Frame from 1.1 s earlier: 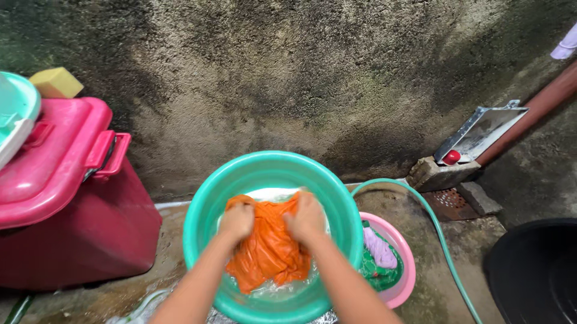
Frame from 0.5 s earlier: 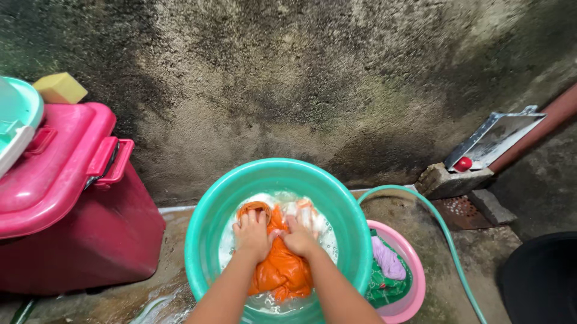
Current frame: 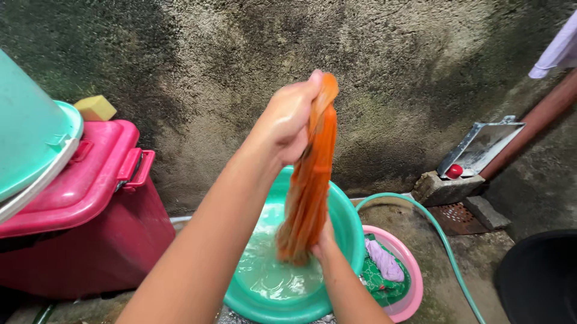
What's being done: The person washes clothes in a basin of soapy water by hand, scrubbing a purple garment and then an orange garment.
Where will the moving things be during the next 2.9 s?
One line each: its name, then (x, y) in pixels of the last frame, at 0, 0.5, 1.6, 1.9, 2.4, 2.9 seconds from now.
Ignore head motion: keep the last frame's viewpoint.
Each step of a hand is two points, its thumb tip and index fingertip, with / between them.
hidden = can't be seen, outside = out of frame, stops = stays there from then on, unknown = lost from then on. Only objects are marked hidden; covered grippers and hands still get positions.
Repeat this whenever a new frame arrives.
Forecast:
orange garment: (310, 176) (293, 190) (261, 226) (264, 234) (268, 245) (270, 248)
left hand: (312, 80)/(327, 95) (320, 197)/(299, 177) (227, 177)/(241, 173) (230, 209)/(256, 209) (245, 220)/(261, 221) (260, 212)/(281, 224)
right hand: (324, 198)/(308, 192) (314, 169)/(295, 173) (295, 223)/(288, 215) (304, 210)/(304, 204) (293, 209)/(290, 205) (269, 205)/(258, 216)

